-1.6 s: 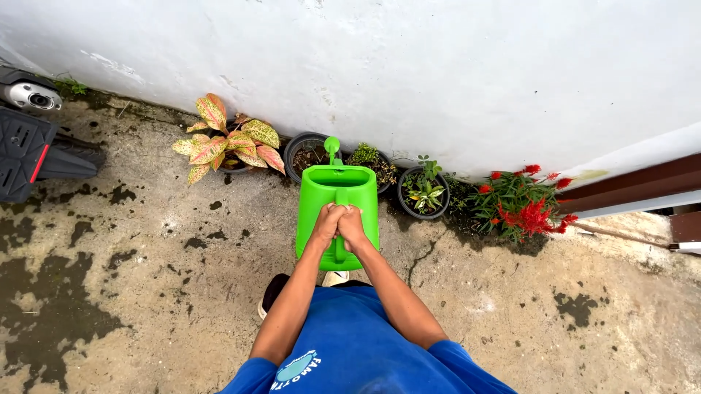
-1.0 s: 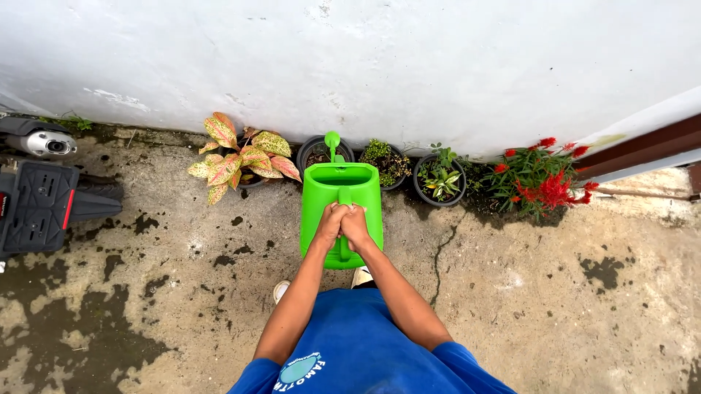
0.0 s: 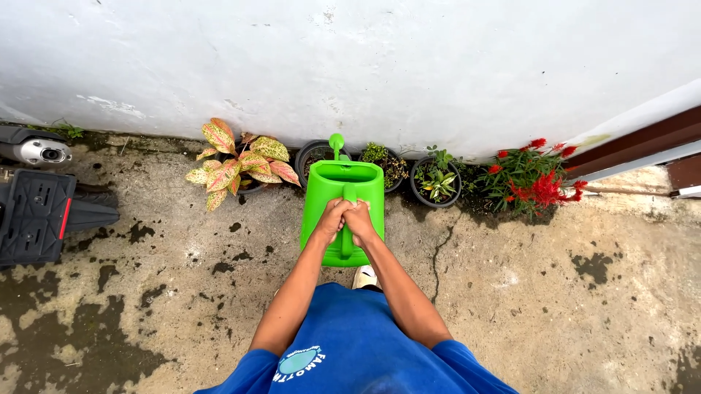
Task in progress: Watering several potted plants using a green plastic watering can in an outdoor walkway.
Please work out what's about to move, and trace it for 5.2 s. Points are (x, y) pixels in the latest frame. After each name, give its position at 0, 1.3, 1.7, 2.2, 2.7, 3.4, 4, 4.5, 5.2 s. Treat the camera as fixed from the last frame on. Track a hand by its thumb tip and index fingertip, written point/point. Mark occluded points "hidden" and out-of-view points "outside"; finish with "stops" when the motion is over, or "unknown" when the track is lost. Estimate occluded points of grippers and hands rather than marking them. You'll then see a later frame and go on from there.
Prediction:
right hand: (338, 208)/(335, 206) (340, 212)/(338, 215) (345, 209)/(345, 214) (339, 210)/(338, 216) (343, 207)/(341, 213) (333, 197)/(333, 211) (365, 195)/(348, 197) (342, 198)/(337, 198) (339, 209)/(351, 206)

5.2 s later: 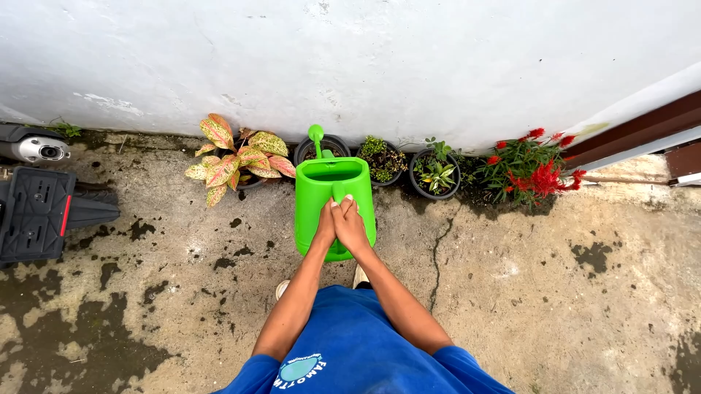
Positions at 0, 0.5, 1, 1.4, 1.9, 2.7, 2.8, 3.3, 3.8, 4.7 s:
green plastic watering can: (334, 199) (335, 203) (332, 212) (340, 213) (341, 215) (276, 234) (260, 236) (226, 231) (236, 208) (220, 212)
left hand: (350, 196)/(349, 196) (345, 198)/(348, 198) (351, 205)/(348, 205) (357, 209)/(353, 208) (353, 207)/(352, 208) (278, 221)/(287, 234) (260, 221)/(272, 238) (236, 216)/(244, 233) (244, 194)/(252, 207) (225, 194)/(234, 209)
right hand: (335, 202)/(347, 198) (331, 206)/(340, 203) (338, 211)/(350, 215) (346, 214)/(359, 210) (341, 210)/(336, 216) (272, 217)/(281, 236) (253, 224)/(252, 243) (213, 233)/(215, 238) (228, 208)/(232, 216) (212, 199)/(213, 215)

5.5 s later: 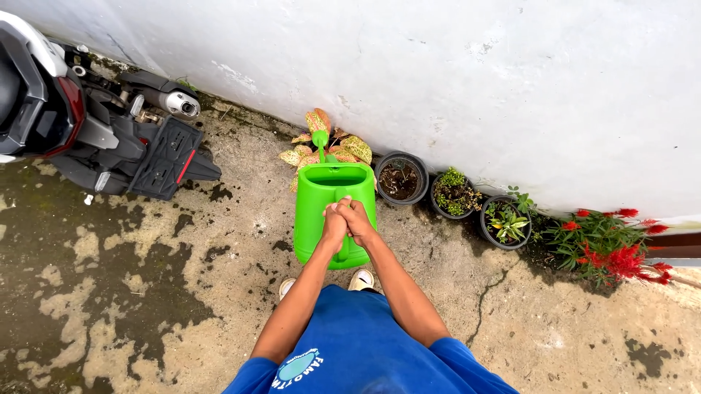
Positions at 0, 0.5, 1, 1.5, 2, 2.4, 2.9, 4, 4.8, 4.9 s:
green plastic watering can: (334, 205) (351, 203) (327, 203) (341, 203) (331, 202) (343, 199) (326, 199) (329, 200) stops

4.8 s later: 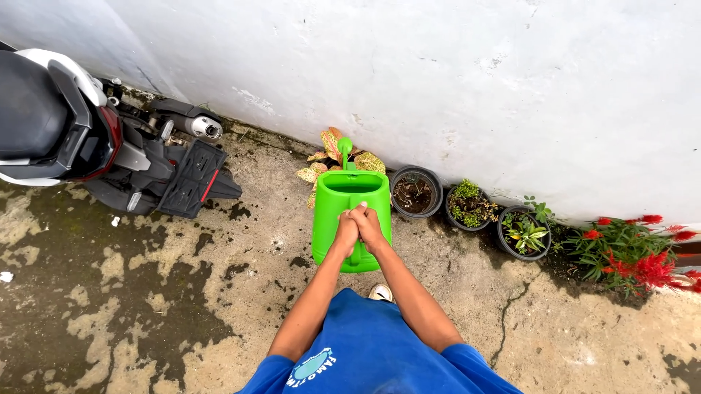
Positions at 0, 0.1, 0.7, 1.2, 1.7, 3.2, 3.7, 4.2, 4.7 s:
green plastic watering can: (352, 211) (355, 210) (345, 215) (352, 223) (332, 238) (666, 393) outside outside outside
left hand: (363, 203)/(365, 218) (365, 202)/(368, 217) (358, 207)/(359, 222) (359, 214)/(360, 227) (339, 228)/(340, 243) outside outside outside outside
right hand: (350, 211)/(349, 218) (352, 210)/(350, 217) (344, 214)/(341, 222) (344, 220)/(344, 228) (324, 234)/(325, 243) (667, 383)/(649, 378) outside outside outside

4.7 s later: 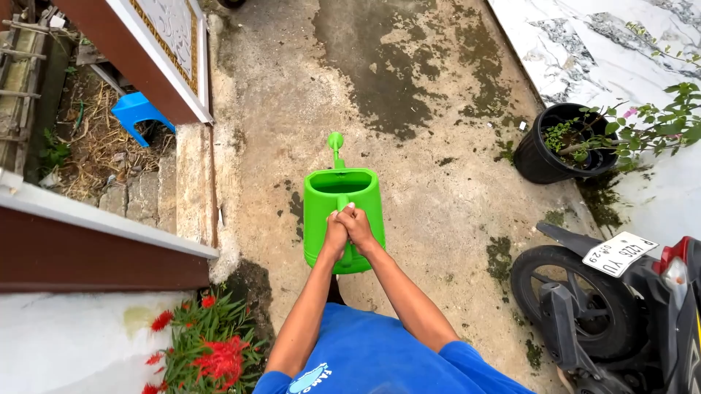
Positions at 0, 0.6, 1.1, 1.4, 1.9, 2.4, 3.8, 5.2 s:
green plastic watering can: (343, 211) (343, 83) (373, 6) outside outside outside outside outside
left hand: (351, 204)/(354, 221) (351, 78)/(349, 93) outside/(380, 14) outside outside outside outside outside
right hand: (337, 213)/(337, 221) (338, 86)/(338, 95) (370, 9)/(370, 20) outside outside outside outside outside

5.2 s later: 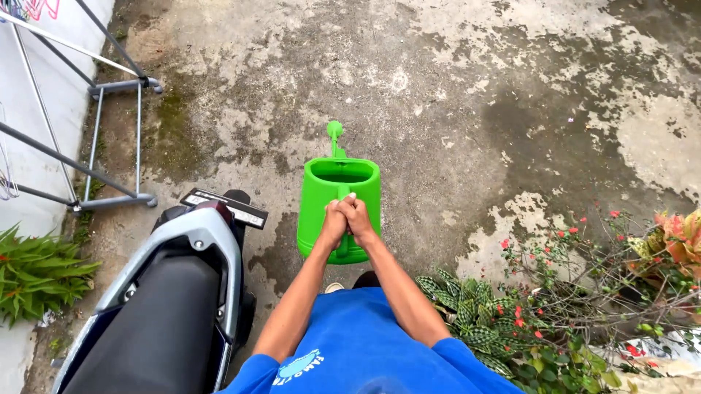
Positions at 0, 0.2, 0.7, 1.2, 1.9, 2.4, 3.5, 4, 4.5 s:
green plastic watering can: (340, 200) (339, 164) (348, 64) (342, 7) outside outside outside stops
left hand: (352, 194)/(355, 213) (349, 157)/(352, 174) (354, 56)/(359, 71) (347, 3)/(352, 14) outside outside outside outside outside
right hand: (337, 202)/(331, 208) (337, 159)/(331, 171) (345, 58)/(340, 73) outside/(336, 13) outside outside outside stops

